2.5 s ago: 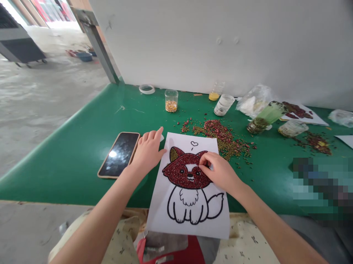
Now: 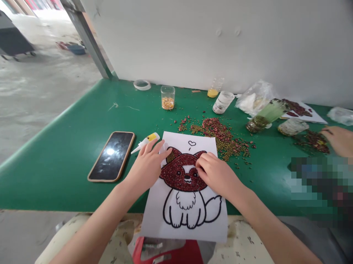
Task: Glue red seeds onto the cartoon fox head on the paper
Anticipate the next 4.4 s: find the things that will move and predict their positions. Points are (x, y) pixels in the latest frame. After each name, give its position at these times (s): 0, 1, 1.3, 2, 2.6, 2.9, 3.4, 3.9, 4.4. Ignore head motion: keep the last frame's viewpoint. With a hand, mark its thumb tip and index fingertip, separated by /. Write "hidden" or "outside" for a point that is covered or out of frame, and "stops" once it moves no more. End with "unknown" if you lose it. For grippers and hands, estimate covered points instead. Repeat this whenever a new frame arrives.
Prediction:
left hand: (156, 161)/(172, 150) (157, 163)/(172, 150) (156, 162)/(172, 150) (157, 163)/(171, 150) (159, 162)/(171, 150) (177, 170)/(191, 166) (181, 175)/(198, 168) (183, 175)/(198, 169) (184, 175)/(197, 169)
right hand: (199, 166)/(199, 170) (204, 169)/(199, 175) (203, 169)/(195, 172) (205, 169)/(199, 170) (201, 169)/(199, 173) (202, 164)/(199, 169) (214, 156)/(211, 160) (213, 157)/(211, 162) (213, 158)/(210, 163)

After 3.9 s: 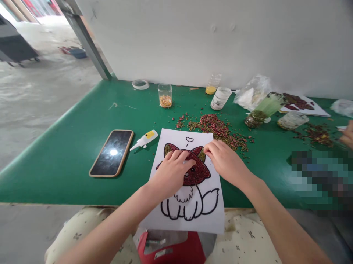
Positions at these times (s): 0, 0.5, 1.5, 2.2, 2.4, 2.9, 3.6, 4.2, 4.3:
left hand: (180, 170)/(195, 164) (181, 170)/(194, 164) (180, 170)/(194, 163) (179, 170)/(194, 164) (180, 169)/(194, 164) (178, 169)/(193, 163) (179, 165)/(188, 163) (185, 160)/(187, 162) (186, 161)/(188, 163)

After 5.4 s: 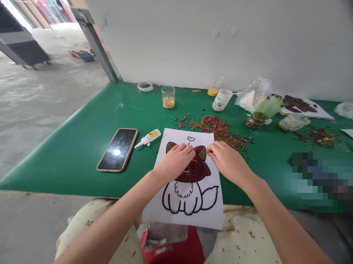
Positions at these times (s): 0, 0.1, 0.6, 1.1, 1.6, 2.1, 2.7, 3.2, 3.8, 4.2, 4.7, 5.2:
left hand: (190, 158)/(191, 159) (189, 157)/(190, 158) (141, 148)/(142, 151) (142, 155)/(144, 154) (145, 149)/(143, 155) (157, 143)/(153, 151) (163, 143)/(162, 146) (162, 141)/(161, 145) (162, 142)/(160, 150) (157, 144)/(162, 140) stops
right hand: (211, 152)/(209, 156) (211, 153)/(210, 156) (228, 142)/(226, 144) (250, 138)/(247, 136) (260, 129)/(256, 129) (249, 123)/(245, 125) (249, 139)/(249, 138) (249, 139)/(248, 141) (201, 155)/(200, 158) (210, 147)/(210, 150) (225, 139)/(224, 141) (235, 133)/(234, 136)

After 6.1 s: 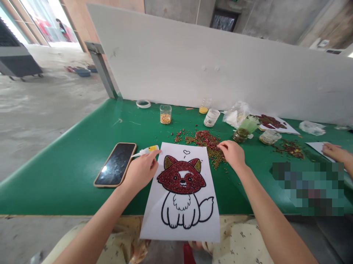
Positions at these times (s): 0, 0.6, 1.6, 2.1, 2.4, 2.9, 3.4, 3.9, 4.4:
left hand: (154, 161)/(160, 153) (153, 162)/(160, 153) (155, 154)/(162, 150) (168, 162)/(177, 156) (169, 162)/(176, 156) (168, 159)/(176, 153) stops
right hand: (219, 144)/(218, 148) (221, 142)/(218, 144) (190, 134)/(184, 136) (197, 141)/(194, 142) (200, 147)/(195, 144) (193, 127)/(190, 127) (206, 127)/(200, 127) (212, 129)/(205, 127) (209, 130)/(203, 129)

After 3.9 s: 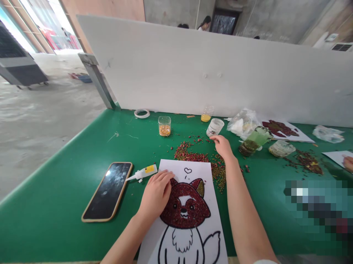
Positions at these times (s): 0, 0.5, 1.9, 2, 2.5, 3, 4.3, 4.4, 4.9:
pinch of red seeds: hidden hidden hidden hidden (199, 145) (198, 146) (195, 146) (194, 145) (189, 149)
right hand: (216, 141)/(209, 139) (213, 142)/(206, 141) (200, 142)/(195, 142) (201, 142)/(196, 142) (197, 146)/(197, 147) (197, 151)/(196, 151) (194, 152)/(193, 152) (192, 151)/(192, 152) (187, 153)/(188, 153)

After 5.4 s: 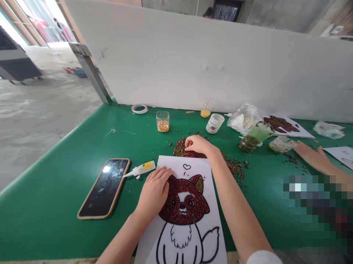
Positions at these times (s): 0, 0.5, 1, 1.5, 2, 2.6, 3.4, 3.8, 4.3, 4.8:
pinch of red seeds: (188, 145) (190, 141) (188, 142) (188, 144) (212, 150) (244, 177) (246, 177) (237, 182) (229, 193) (228, 190)
left hand: (165, 180)/(175, 173) (166, 180)/(176, 173) (166, 181)/(175, 173) (161, 178)/(170, 170) (109, 174)/(113, 163) (120, 163)/(117, 157) (118, 159)/(112, 154) stops
right hand: (186, 150)/(187, 148) (189, 144)/(188, 144) (186, 144)/(187, 147) (188, 145)/(188, 148) (210, 150)/(210, 153) (239, 175)/(239, 178) (242, 176)/(240, 179) (230, 182)/(229, 186) (222, 197)/(222, 200) (219, 192)/(219, 197)

